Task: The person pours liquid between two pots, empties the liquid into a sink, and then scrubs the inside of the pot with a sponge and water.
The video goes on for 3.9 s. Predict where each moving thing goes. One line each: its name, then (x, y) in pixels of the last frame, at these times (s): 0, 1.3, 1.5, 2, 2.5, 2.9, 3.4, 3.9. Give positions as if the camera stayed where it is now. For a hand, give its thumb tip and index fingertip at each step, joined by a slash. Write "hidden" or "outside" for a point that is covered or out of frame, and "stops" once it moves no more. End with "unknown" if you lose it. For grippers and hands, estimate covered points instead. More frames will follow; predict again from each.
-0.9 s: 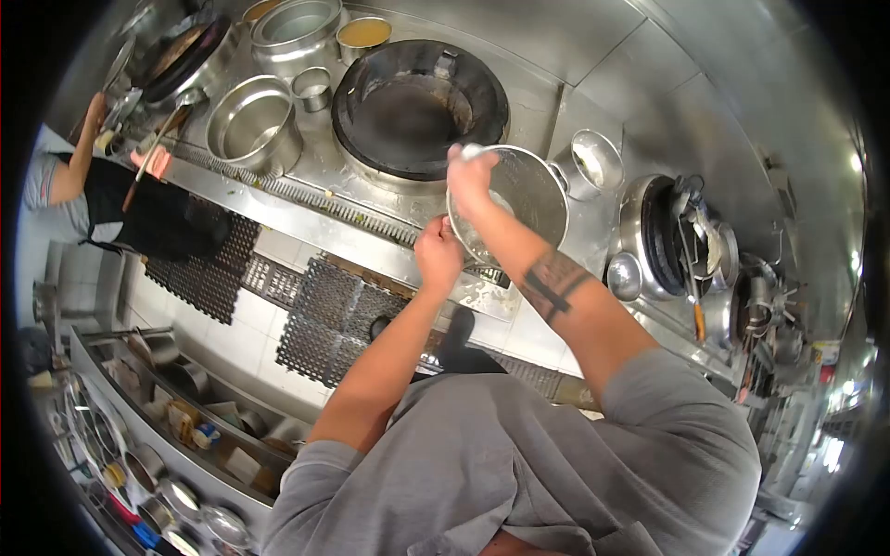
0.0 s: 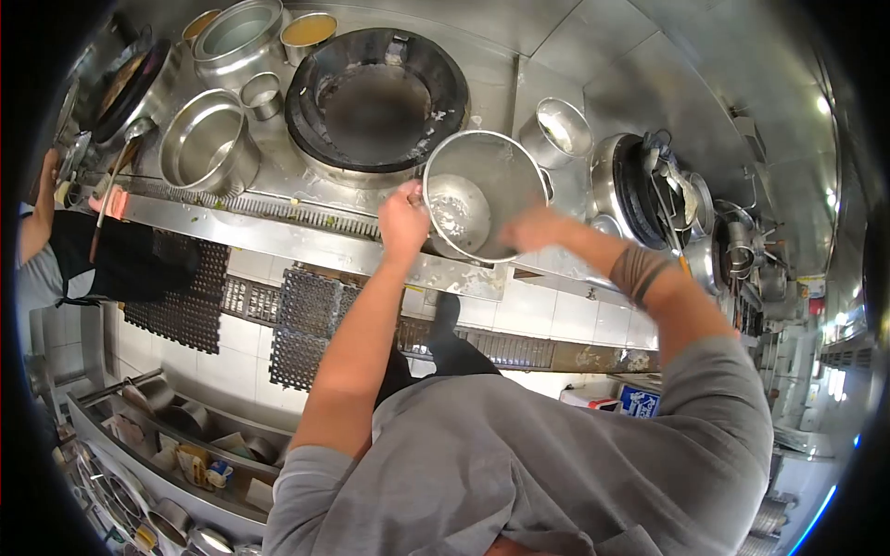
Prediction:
scrubbing sponge: (506, 236) hidden hidden (455, 178) (471, 179) (454, 180) (449, 170) hidden
right hand: (500, 226)/(497, 214) (439, 239)/(425, 233) (440, 216)/(431, 208) (414, 194)/(414, 201) (433, 188)/(430, 181) (461, 196)/(450, 184) (439, 200)/(438, 192) (459, 222)/(452, 214)

